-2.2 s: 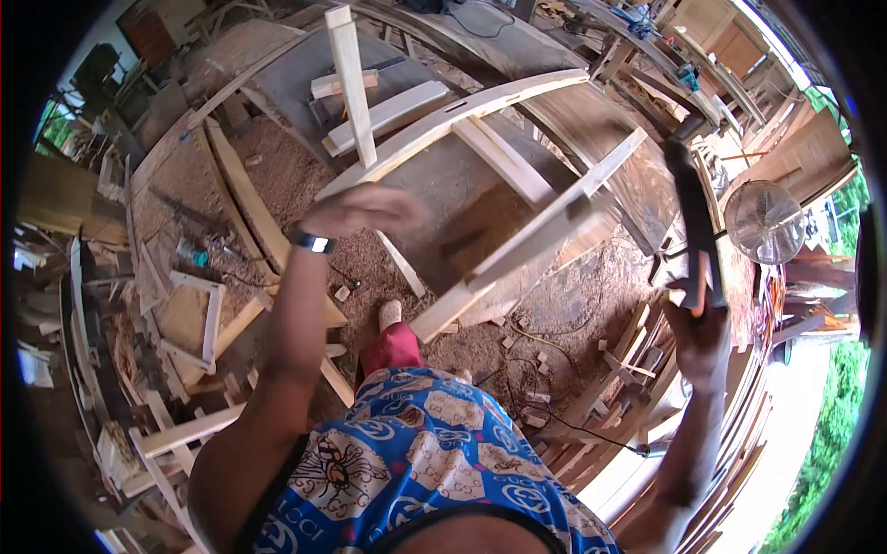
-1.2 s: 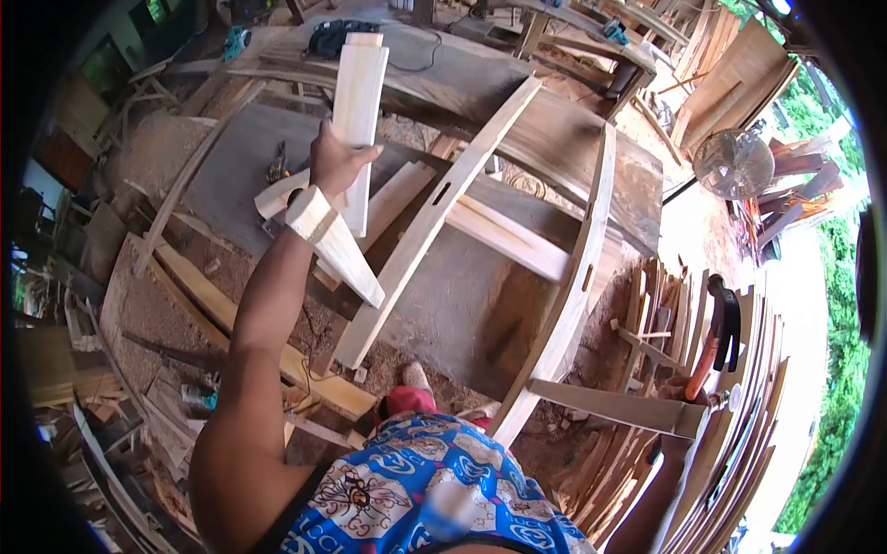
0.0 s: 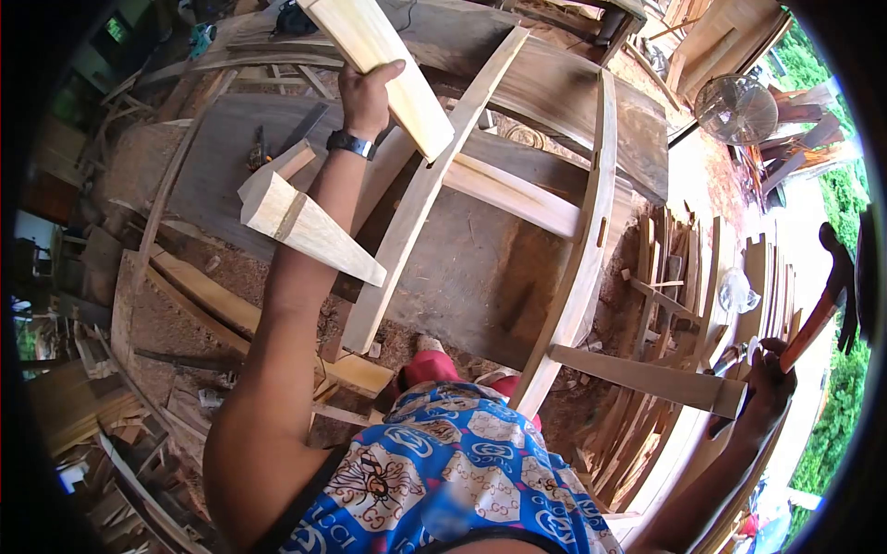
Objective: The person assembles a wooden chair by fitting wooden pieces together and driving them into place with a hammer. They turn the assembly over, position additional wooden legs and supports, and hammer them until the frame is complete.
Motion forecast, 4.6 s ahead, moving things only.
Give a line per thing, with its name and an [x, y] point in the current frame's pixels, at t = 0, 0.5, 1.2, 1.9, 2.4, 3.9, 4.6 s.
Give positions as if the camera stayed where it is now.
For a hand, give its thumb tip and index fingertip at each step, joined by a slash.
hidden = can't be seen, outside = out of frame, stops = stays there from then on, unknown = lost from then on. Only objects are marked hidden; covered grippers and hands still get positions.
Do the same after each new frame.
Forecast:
claw hammer with orange and black handle: [815, 321] [799, 280] [803, 299] [769, 153] [697, 139] [573, 69] hidden
short wooden rail with tenons: [388, 66] [380, 71] [411, 63] [414, 76] [431, 66] [426, 100] [413, 112]
left hand: [400, 59]/[396, 47] [399, 68]/[393, 59] [431, 63]/[416, 54] [431, 69]/[421, 67] [448, 75]/[434, 65] [442, 122]/[442, 113] [431, 154]/[435, 143]
right hand: [758, 351]/[764, 340] [745, 316]/[752, 298] [748, 332]/[757, 315] [737, 206]/[740, 183] [612, 24]/[611, 24] [580, 73]/[580, 58] [575, 41]/[586, 39]

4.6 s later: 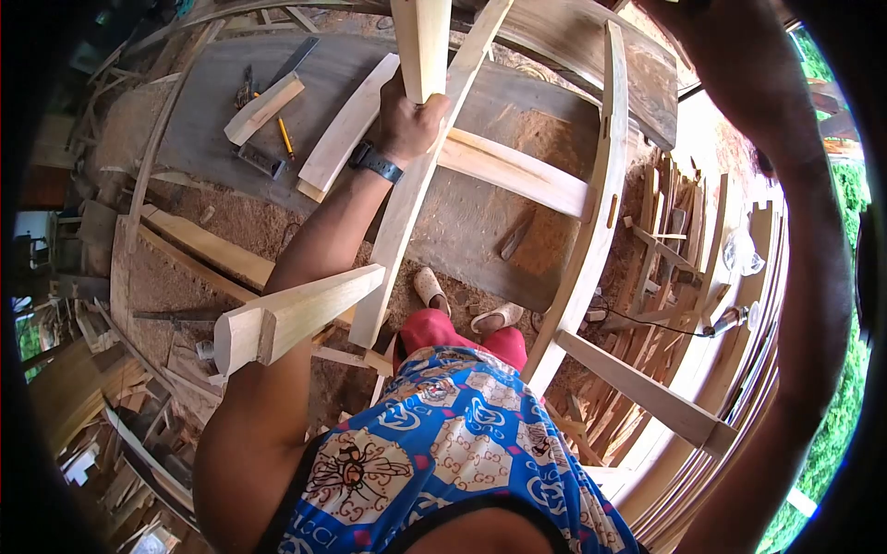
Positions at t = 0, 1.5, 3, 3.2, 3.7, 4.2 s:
claw hammer with orange and black handle: hidden [812, 209] [819, 286] [843, 287] [839, 300] [813, 321]
short wooden rail with tenons: [423, 42] [440, 84] stops
short wooden rail with tenons: [346, 127] hidden [733, 203] [731, 208] [723, 198] [717, 199]
right hand: outside [793, 246]/[802, 228] [805, 296]/[813, 279] [828, 283]/[834, 270] [829, 299]/[837, 285] [835, 279]/[835, 268]

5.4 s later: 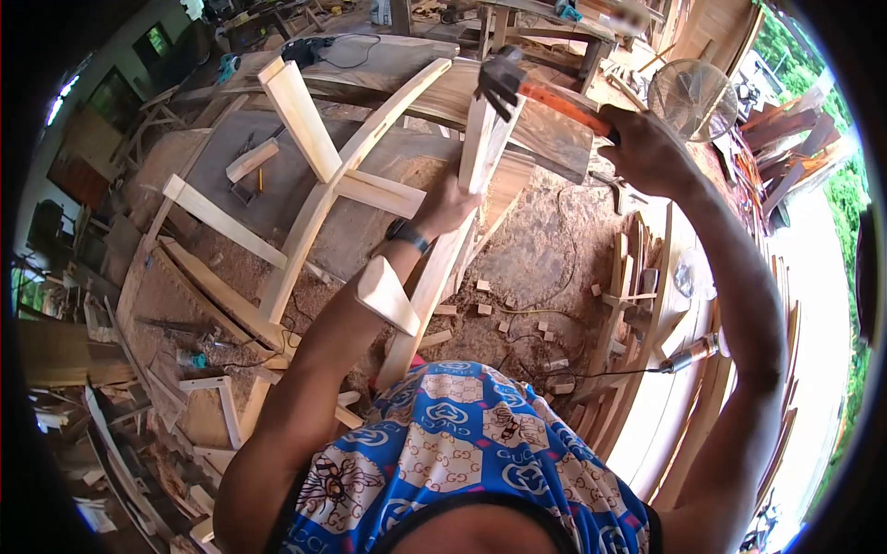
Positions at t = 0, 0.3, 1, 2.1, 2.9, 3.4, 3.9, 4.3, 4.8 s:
claw hammer with orange and black handle: [568, 105] [574, 184] [464, 184] [464, 192] [468, 210] [452, 206] [473, 210] [515, 235] [528, 234]
wooden chair frame with long curved posts: [381, 195] [393, 200] [404, 175] [400, 159] [381, 172] [365, 172] [366, 165] [366, 179] [393, 171]
short wooden rail with tenons: [301, 122] [301, 122] [310, 103] [317, 84] [300, 93] [280, 103] [281, 98] [280, 108] [321, 86]
short wooden rail with tenons: [484, 141] [474, 151] [455, 114] [461, 108] [449, 129] [430, 116] [426, 110] [429, 132] [465, 126]
left hand: [475, 191]/[474, 162] [397, 318]/[383, 296] [387, 321]/[364, 305] [385, 302]/[358, 295] [378, 329]/[355, 319] [377, 318]/[353, 317] [370, 313]/[352, 303] [362, 342]/[350, 317] [369, 334]/[355, 309]
right hand: [602, 147]/[605, 128] [549, 215]/[550, 215] [442, 199]/[441, 201] [438, 205]/[443, 208] [439, 231]/[442, 225] [427, 228]/[429, 219] [448, 237]/[449, 230] [487, 261]/[489, 255] [499, 254]/[501, 250]

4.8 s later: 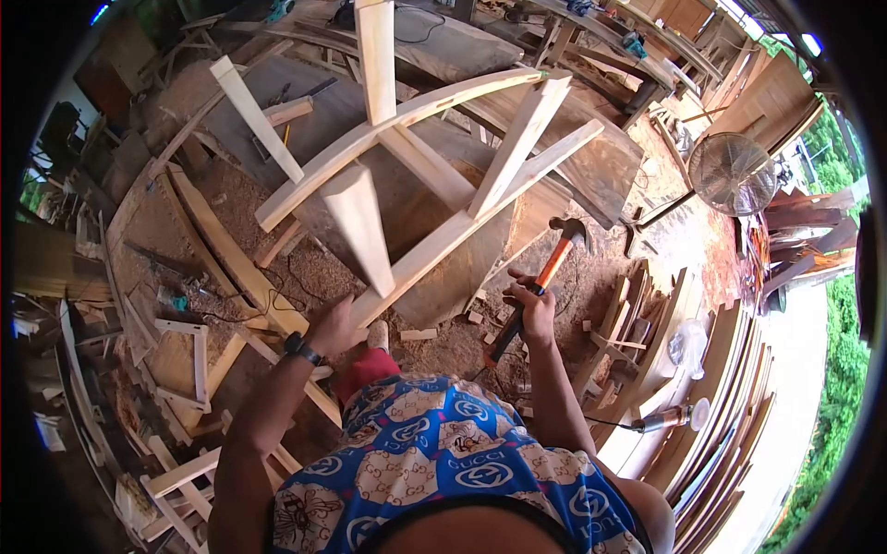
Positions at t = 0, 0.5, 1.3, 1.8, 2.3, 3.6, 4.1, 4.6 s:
claw hammer with orange and black handle: [549, 270] [558, 301] [500, 296] [346, 278] [345, 222] [339, 200] [337, 234] [423, 328]
wooden chair frame with long curved posts: [427, 166] [461, 161] [423, 144] [492, 216] stops
short wooden rail with tenons: [377, 58] [403, 58] [414, 46] hidden hidden hidden hidden [405, 69]
short wooden rail with tenons: [518, 145] [537, 133] [536, 138] hidden hidden hidden hidden [546, 127]
U-shaped wooden leg assembly: [200, 360] [200, 360] [200, 360] [200, 360] [200, 360] [148, 363] [49, 279] hidden
left hand: [364, 329]/[355, 300] [392, 295]/[377, 273] [278, 185]/[275, 187] [249, 266]/[249, 268] [237, 353]/[240, 354] [139, 364]/[139, 362] [39, 285]/[39, 285] unknown
right hand: [515, 283]/[517, 279] [524, 314]/[526, 310] [475, 299]/[476, 310] [336, 298]/[341, 306] [332, 251]/[351, 240] [332, 236]/[347, 233] [327, 262]/[338, 252] [425, 361]/[419, 344]

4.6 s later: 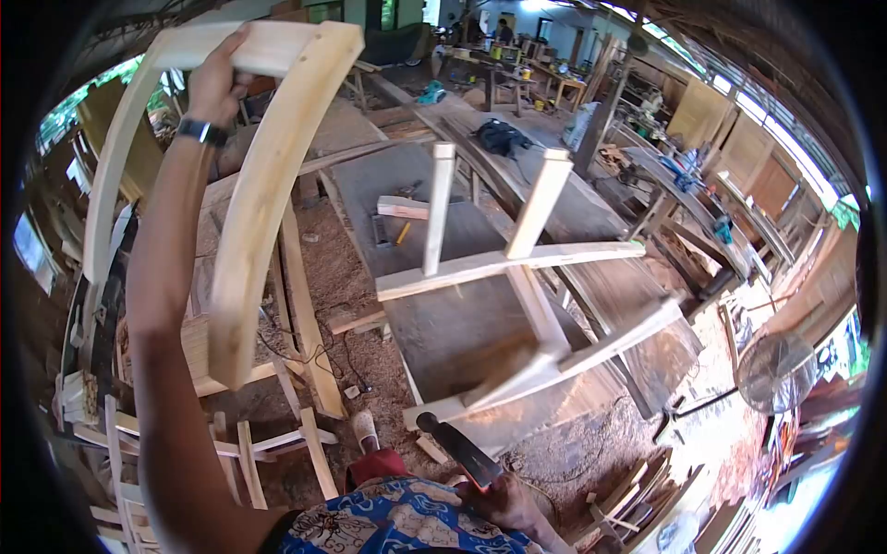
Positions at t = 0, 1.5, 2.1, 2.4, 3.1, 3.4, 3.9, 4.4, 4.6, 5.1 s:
claw hammer with orange and black handle: [471, 464] [658, 399] [642, 347] [637, 344] [637, 347] [637, 343] [639, 345] [641, 340] [657, 346] [695, 315]
U-shaped wooden leg assembly: [252, 50] [576, 209] [585, 177] [593, 175] [580, 168] [637, 239] [650, 251] [664, 262] [656, 255] [640, 223]
left hand: [247, 24]/[247, 35] [653, 201]/[642, 206] [642, 189]/[633, 202] [653, 198]/[641, 212] [645, 194]/[630, 209] [700, 285]/[659, 279] [669, 316]/[671, 275] [676, 316]/[685, 282] [678, 316]/[685, 280] [678, 305]/[678, 269]
right hand: [462, 489]/[462, 474] [648, 399]/[655, 387] [624, 356]/[652, 342] [624, 350]/[645, 338] [625, 349]/[642, 340] [622, 350]/[641, 338] [627, 352]/[649, 338] [630, 352]/[648, 337] [652, 352]/[662, 337] [777, 300]/[773, 292]

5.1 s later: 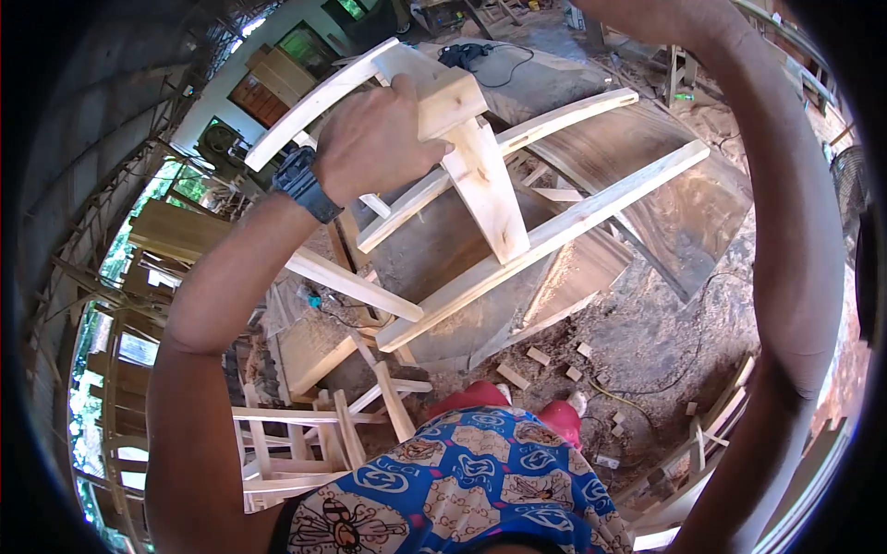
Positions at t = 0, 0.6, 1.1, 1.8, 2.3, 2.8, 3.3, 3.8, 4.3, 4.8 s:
claw hammer with orange and black handle: [528, 128] [519, 19] [632, 21] [272, 39] [275, 41] [299, 36] [370, 17] [365, 18] [331, 8] outside
U-shaped wooden leg assembly: [423, 76] [415, 71] [417, 68] [408, 56] [408, 56] [408, 56] [398, 16] [390, 21] [414, 42] [436, 73]
left hand: [436, 137]/[395, 104] [430, 151]/[396, 104] [235, 138]/[227, 134] [286, 140]/[293, 144] [321, 116]/[329, 111] [371, 92]/[400, 58] [377, 88]/[387, 48] [375, 83]/[383, 50] [381, 81]/[392, 51] [377, 79]/[393, 50]
right hand: outside [563, 23]/outside [625, 39]/[622, 5] [271, 44]/[269, 31] [278, 49]/[275, 35] [309, 55]/[326, 39] [375, 38]/[399, 21] [379, 43]/[403, 28] [343, 24]/[341, 14] [362, 14]/[360, 6]

